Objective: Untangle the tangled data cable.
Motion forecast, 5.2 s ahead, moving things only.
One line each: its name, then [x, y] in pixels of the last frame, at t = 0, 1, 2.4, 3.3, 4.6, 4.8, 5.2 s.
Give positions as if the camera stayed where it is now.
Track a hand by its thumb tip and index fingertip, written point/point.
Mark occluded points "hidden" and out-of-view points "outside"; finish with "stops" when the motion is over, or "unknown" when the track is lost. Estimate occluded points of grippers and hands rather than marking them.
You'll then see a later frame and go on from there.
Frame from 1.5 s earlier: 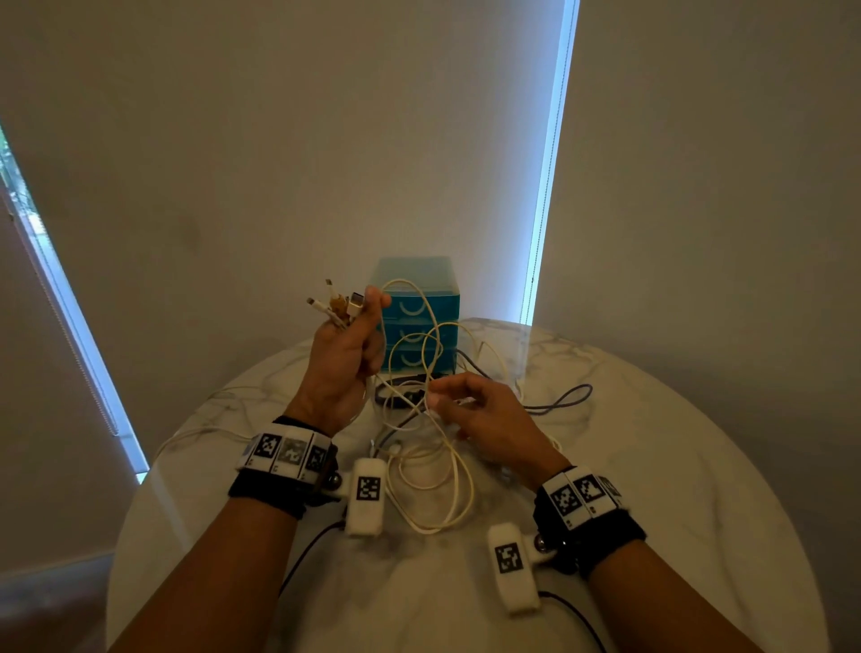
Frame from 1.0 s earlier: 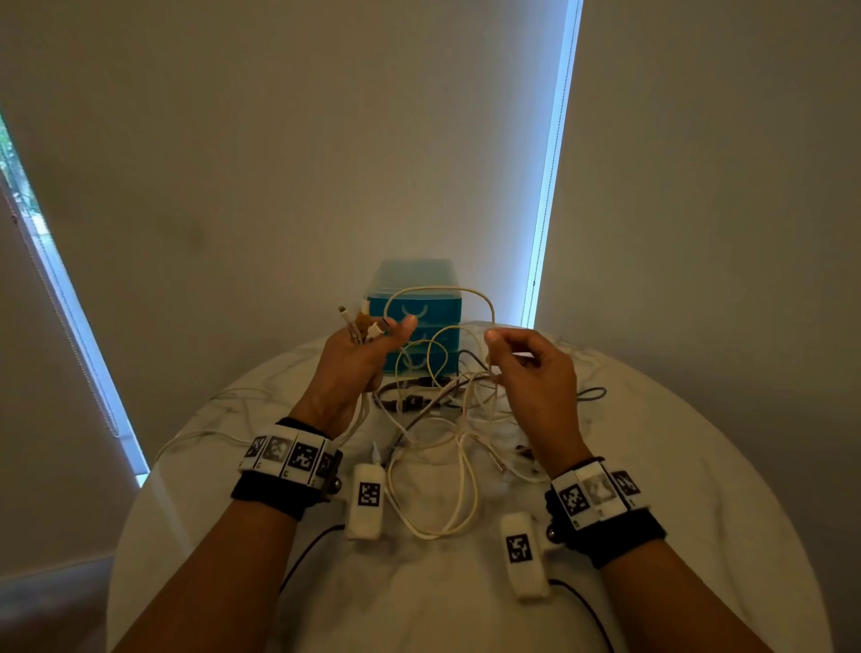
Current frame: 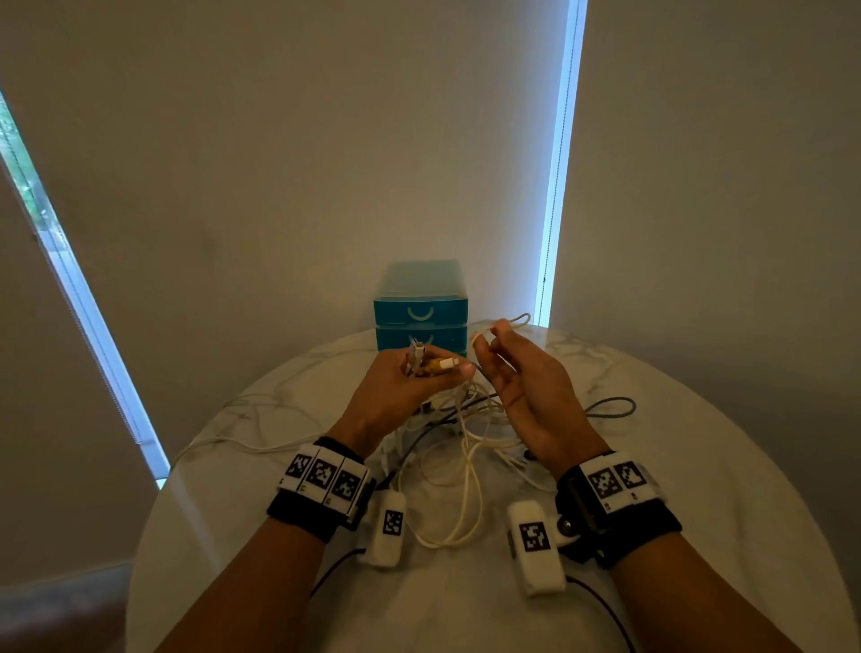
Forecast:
bunch of tangled white data cables: [457, 411] [445, 420] [442, 413] [440, 413] [426, 419] [414, 420] [408, 425]
dark blue data cable: [478, 400] [478, 400] [478, 400] [478, 400] [472, 400] [445, 399] [470, 407]
left hand: [467, 369]/[466, 364] [453, 360]/[451, 358] [421, 343]/[418, 342] [439, 364]/[438, 362] [251, 296]/[264, 323] [241, 292]/[243, 336] [221, 290]/[221, 332]
right hand: [508, 328]/[492, 328] [466, 393]/[467, 387] [480, 393]/[481, 386] [469, 376]/[467, 374] [565, 278]/[547, 233] [614, 236]/[622, 208] [293, 218]/[290, 214]

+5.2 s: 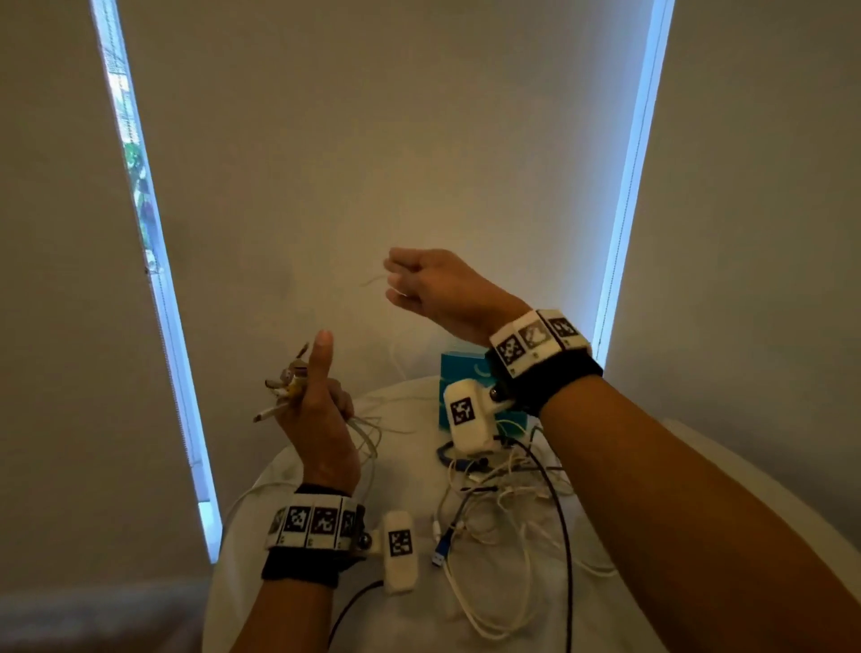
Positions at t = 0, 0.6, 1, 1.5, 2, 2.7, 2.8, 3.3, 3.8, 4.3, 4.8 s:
bunch of tangled white data cables: [491, 491] [488, 476] [490, 472] [490, 476] [495, 478] [517, 479] [526, 476] [520, 481] [514, 475] [527, 475] [527, 478]
left hand: [329, 340]/[326, 380] [464, 412]/[461, 412] [474, 406]/[462, 417] [474, 407]/[461, 419] [473, 400]/[464, 413] [501, 425]/[481, 449] [510, 424]/[496, 449] [512, 427]/[515, 431] [513, 410]/[510, 412] [500, 460]/[507, 444] [517, 422]/[517, 424]
right hand: [399, 280]/[391, 274] [470, 382]/[464, 377] [485, 371]/[484, 377] [467, 397]/[474, 383] [501, 382]/[494, 386] [542, 416]/[546, 418] [567, 383]/[569, 386] [536, 414]/[557, 389] [520, 463]/[521, 470] [636, 401]/[609, 402] [616, 411]/[591, 402]

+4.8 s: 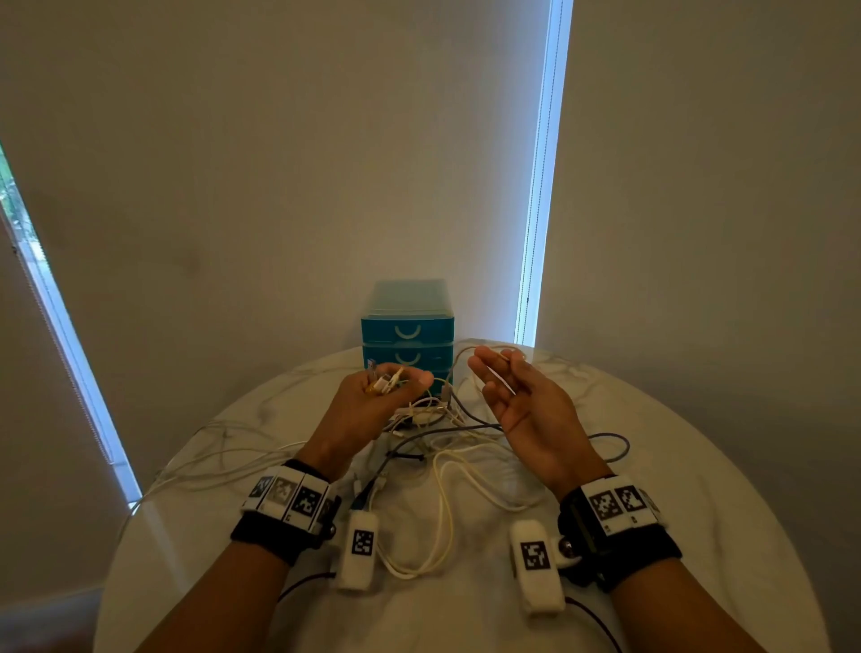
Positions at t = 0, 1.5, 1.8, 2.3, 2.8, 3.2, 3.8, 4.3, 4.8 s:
bunch of tangled white data cables: [436, 428] [424, 436] [426, 428] [423, 441] [428, 436] [426, 434] [432, 436] [421, 419] [435, 431]
left hand: [423, 375]/[425, 378] [425, 354]/[421, 384] [379, 332]/[381, 366] [279, 337]/[295, 345] [421, 372]/[415, 394] [384, 345]/[395, 350] [412, 361]/[414, 379] [362, 329]/[378, 338] [443, 394]/[443, 388]
right hand: [517, 356]/[494, 350] [427, 396]/[420, 425] [467, 395]/[467, 393] [482, 384]/[476, 381] [454, 401]/[455, 380] [468, 398]/[475, 400] [468, 384]/[464, 383] [456, 424]/[455, 410] [491, 355]/[478, 354]

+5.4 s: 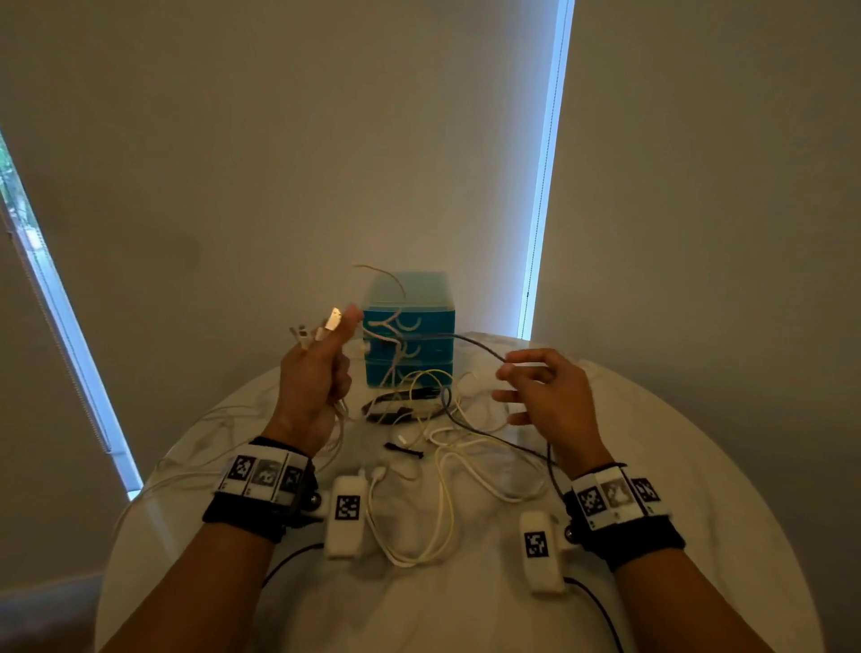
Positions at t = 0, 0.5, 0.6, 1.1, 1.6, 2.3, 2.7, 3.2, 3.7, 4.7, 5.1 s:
bunch of tangled white data cables: [417, 411] [414, 402] [414, 403] [409, 403] [417, 398] [433, 415] [423, 427] [385, 439] [403, 428] [431, 416] [435, 406]
dark blue data cable: [495, 354] [480, 428] stops
left hand: [354, 316]/[356, 323] [420, 343]/[420, 362] [423, 345]/[421, 362] [389, 316]/[387, 335] [381, 311]/[383, 326] [433, 362]/[432, 369] [280, 280]/[312, 295] [227, 286]/[248, 296] [402, 372]/[402, 370] [419, 368]/[412, 391] [425, 376]/[425, 383]
right hand: [508, 368]/[509, 361] [426, 402]/[426, 368] [425, 390]/[421, 369] [432, 379]/[428, 359] [468, 366]/[469, 378] [511, 327]/[492, 342] [590, 305]/[583, 300] [338, 278]/[316, 283] [384, 348]/[382, 328] [453, 366]/[455, 377] [487, 344]/[483, 352]

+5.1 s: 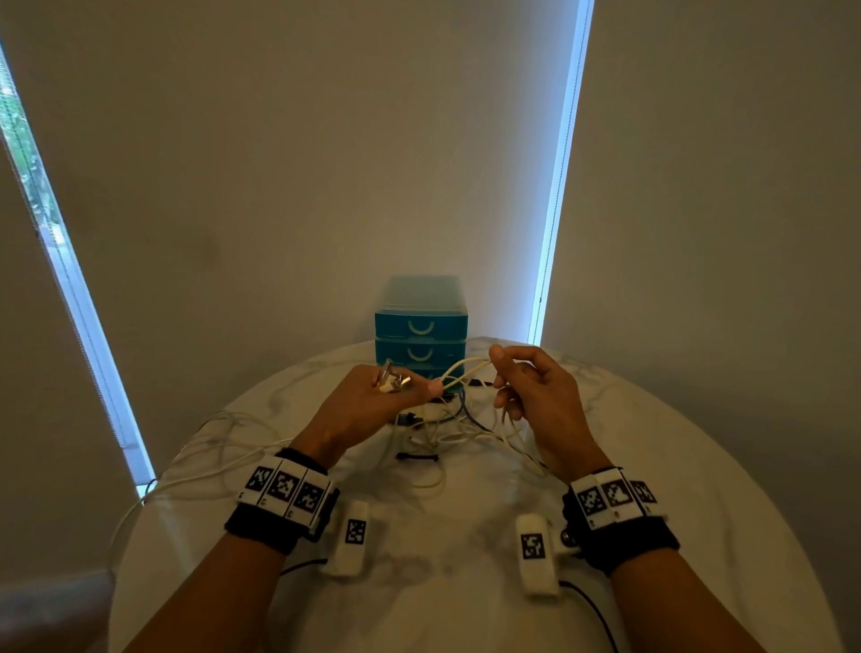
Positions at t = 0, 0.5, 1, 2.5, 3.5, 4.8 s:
bunch of tangled white data cables: [447, 411] [446, 428] [438, 422] [416, 435] [445, 427] [434, 429]
left hand: [437, 380]/[438, 388] [438, 397]/[439, 394] [421, 365]/[424, 360] [387, 353]/[387, 377] [453, 424]/[443, 439] [391, 331]/[391, 353]
right hand: [501, 350]/[496, 358] [539, 334]/[526, 354] [520, 351]/[520, 353] [418, 417]/[465, 456] [458, 362]/[439, 377] [483, 371]/[465, 362]

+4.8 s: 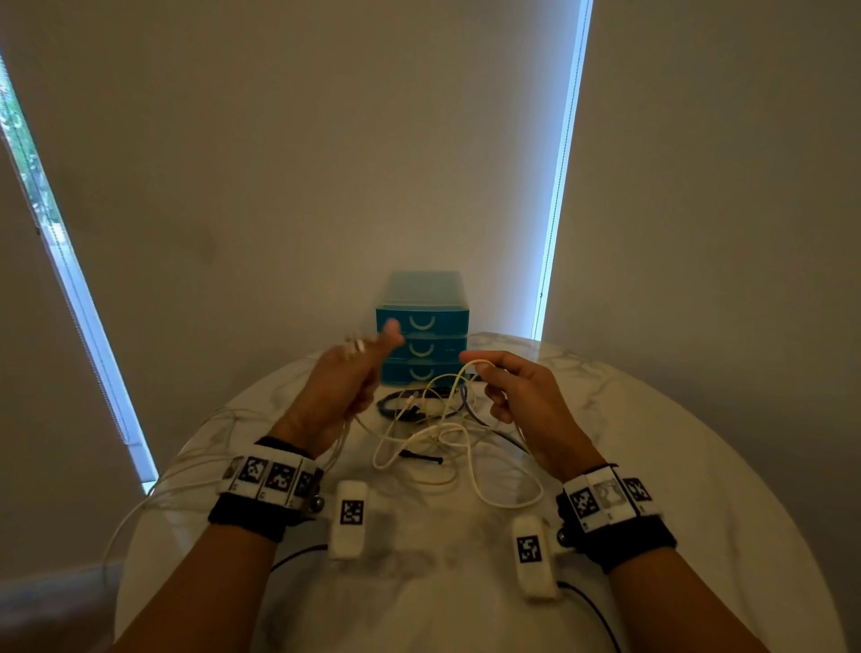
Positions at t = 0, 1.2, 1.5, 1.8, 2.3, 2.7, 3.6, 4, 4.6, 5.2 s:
bunch of tangled white data cables: [437, 424] [435, 406] [417, 398] [418, 408] [431, 398] [448, 418] [435, 421] [435, 431] [386, 412] [396, 451]
dark blue data cable: [498, 431] [498, 431] [545, 404] [532, 369] [571, 401] stops
left hand: [393, 326]/[394, 348] [441, 379]/[435, 378] [395, 326]/[394, 342] [369, 314]/[374, 320] [425, 352]/[429, 368] [451, 426]/[445, 433] [431, 371]/[430, 372] [389, 349]/[392, 346] [277, 312]/[244, 319] [367, 329]/[357, 342]
right hand: [486, 366]/[468, 357] [490, 339]/[475, 336] [451, 421]/[462, 398] [527, 380]/[532, 379] [461, 379]/[455, 376] [490, 354]/[472, 353] [482, 365]/[470, 362] [571, 321]/[559, 320] [370, 251]/[366, 246] [413, 399]/[411, 393]

